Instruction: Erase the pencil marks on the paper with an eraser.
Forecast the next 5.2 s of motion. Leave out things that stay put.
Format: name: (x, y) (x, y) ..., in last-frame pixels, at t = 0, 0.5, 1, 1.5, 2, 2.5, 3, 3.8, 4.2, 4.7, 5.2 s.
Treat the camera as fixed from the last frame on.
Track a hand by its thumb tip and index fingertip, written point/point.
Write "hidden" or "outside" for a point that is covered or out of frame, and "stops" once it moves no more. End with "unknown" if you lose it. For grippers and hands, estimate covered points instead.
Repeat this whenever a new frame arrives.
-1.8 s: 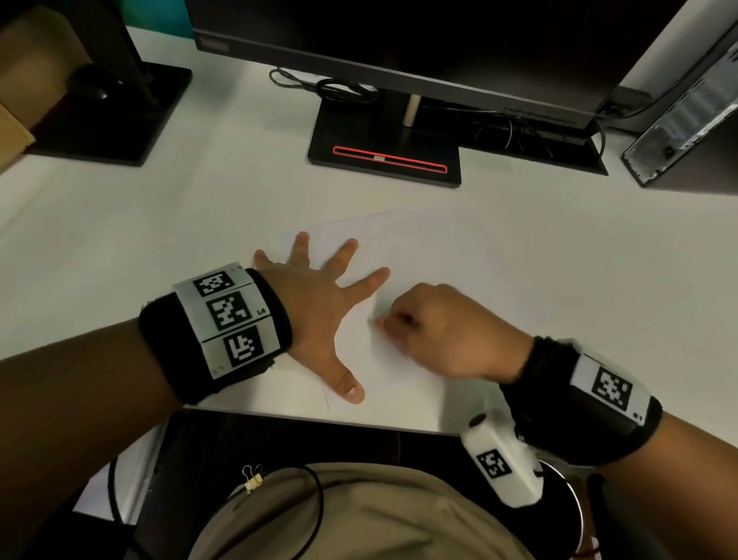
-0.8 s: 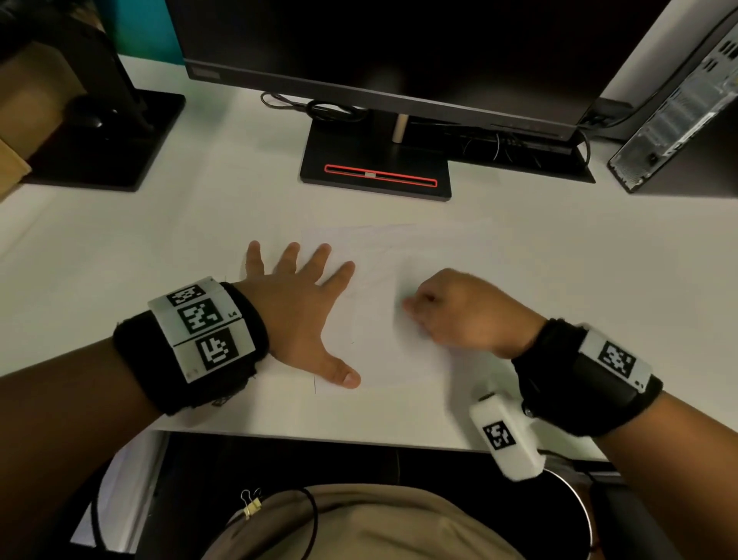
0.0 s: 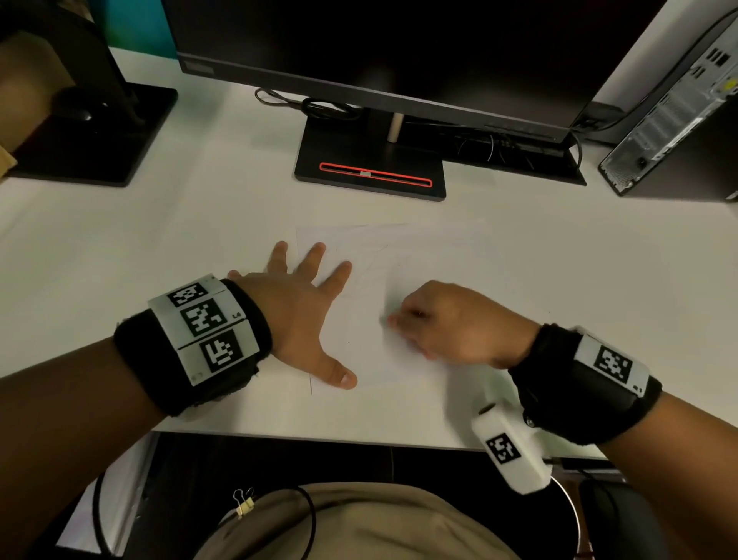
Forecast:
right hand: (392, 312)/(425, 339) (402, 280)/(431, 309) (386, 294)/(418, 322) (367, 309)/(401, 333) (376, 285)/(406, 314) (379, 297)/(415, 323) (410, 257)/(437, 289) (385, 274)/(416, 304) (402, 249)/(425, 279) (393, 269)/(423, 297) (415, 247)/(434, 281)

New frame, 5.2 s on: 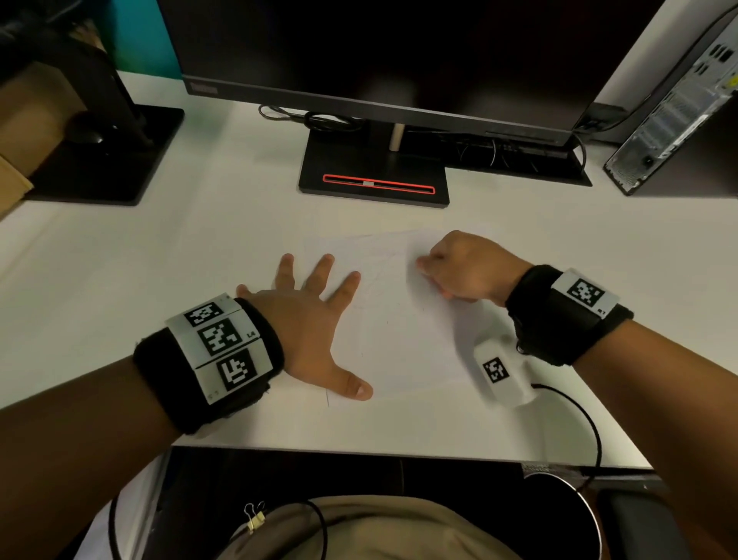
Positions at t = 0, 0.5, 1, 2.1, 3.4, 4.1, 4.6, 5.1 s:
left hand: (370, 397)/(355, 275) (370, 397)/(355, 275) (371, 396)/(355, 276) (359, 360)/(333, 267) (363, 359)/(337, 262) stops
right hand: (419, 255)/(440, 288) (384, 282)/(418, 310) (378, 282)/(413, 308) (390, 270)/(419, 302) (358, 285)/(391, 309) (347, 294)/(386, 312) (372, 265)/(405, 291) (388, 252)/(414, 281)

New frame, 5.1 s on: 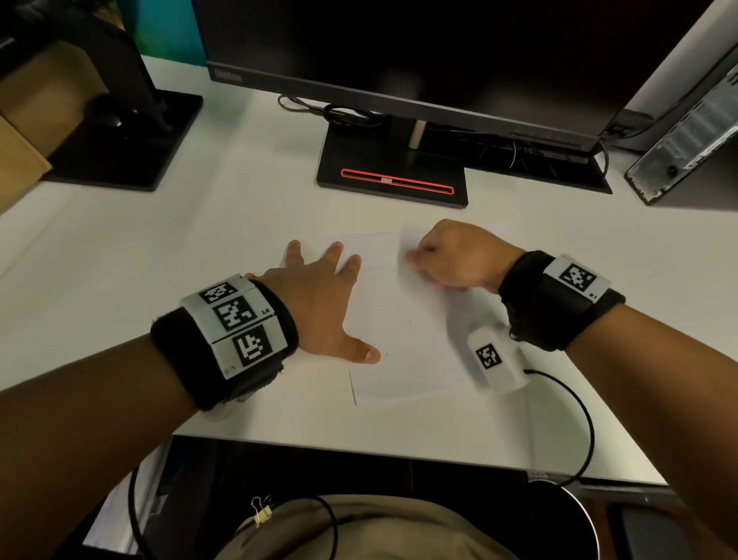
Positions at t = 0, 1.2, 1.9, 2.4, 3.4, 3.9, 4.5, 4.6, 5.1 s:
right hand: (405, 251)/(430, 281) (419, 257)/(446, 287) (425, 247)/(444, 280) (399, 258)/(427, 287) (417, 237)/(434, 267) (400, 245)/(430, 263) (394, 248)/(425, 267) (408, 237)/(435, 259) (390, 258)/(418, 282)

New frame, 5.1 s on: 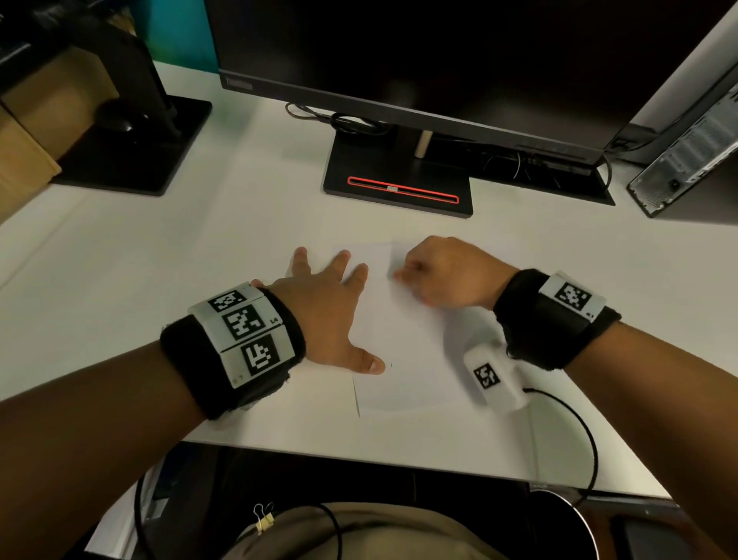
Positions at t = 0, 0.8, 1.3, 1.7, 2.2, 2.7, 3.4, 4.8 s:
left hand: (384, 369)/(361, 269) (385, 368)/(351, 264) (384, 368)/(345, 259) stops
right hand: (396, 266)/(423, 291) (377, 277)/(409, 303) (383, 262)/(410, 291) (363, 280)/(395, 309) (356, 274)/(387, 302) (360, 252)/(391, 280) (361, 260)/(390, 292) (383, 255)/(410, 284)

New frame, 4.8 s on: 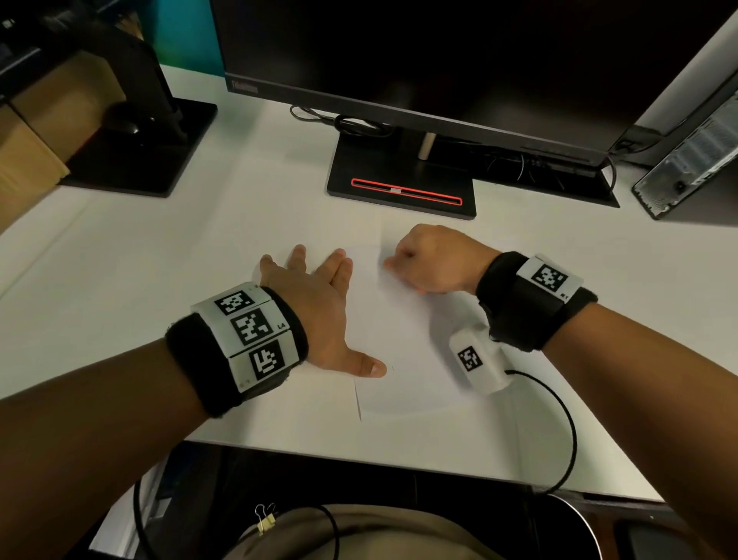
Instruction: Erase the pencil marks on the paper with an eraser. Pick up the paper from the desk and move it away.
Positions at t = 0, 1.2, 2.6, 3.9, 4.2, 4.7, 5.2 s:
white sheet of paper: (434, 322) (434, 322) (434, 322) (450, 326) (457, 315) (518, 285) (577, 246)
small white eraser: hidden hidden hidden (536, 300) (557, 291) (647, 235) outside
left hand: (387, 365)/(345, 258) (387, 365)/(346, 258) (388, 368)/(347, 259) (376, 310)/(370, 254) (381, 306)/(376, 246) (469, 199)/(484, 182) (505, 178)/(498, 152)
right hand: (386, 256)/(413, 286) (413, 251)/(433, 279) (409, 273)/(439, 292) (533, 295)/(551, 322) (555, 286)/(573, 320) (646, 229)/(626, 247) outside/(713, 205)

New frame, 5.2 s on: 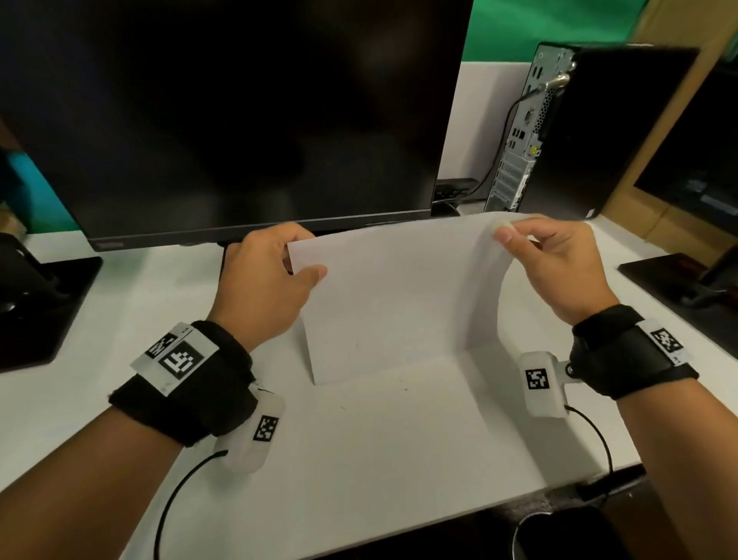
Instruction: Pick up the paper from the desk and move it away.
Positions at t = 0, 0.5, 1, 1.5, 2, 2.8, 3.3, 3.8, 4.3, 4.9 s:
white sheet of paper: (404, 297) (394, 244) (332, 346) (335, 374) (335, 374) (335, 374) (335, 374) (335, 374) (350, 369) (384, 236)
small white eraser: (503, 231) (516, 181) (372, 303) (334, 324) hidden hidden hidden hidden (427, 328) (469, 236)
left hand: (331, 264)/(319, 247) (303, 224)/(287, 198) (270, 306)/(249, 265) (319, 381)/(292, 334) (317, 383)/(291, 334) (316, 384)/(290, 333) (317, 384)/(290, 333) (317, 391)/(290, 338) (315, 381)/(303, 310) (291, 240)/(284, 195)
right hand: (497, 231)/(488, 236) (514, 181)/(502, 185) (363, 306)/(379, 313) (331, 322)/(348, 333) (335, 311)/(353, 320) (326, 315)/(341, 324) (346, 323)/(366, 331) (373, 319)/(387, 331) (424, 326)/(436, 333) (471, 233)/(464, 239)

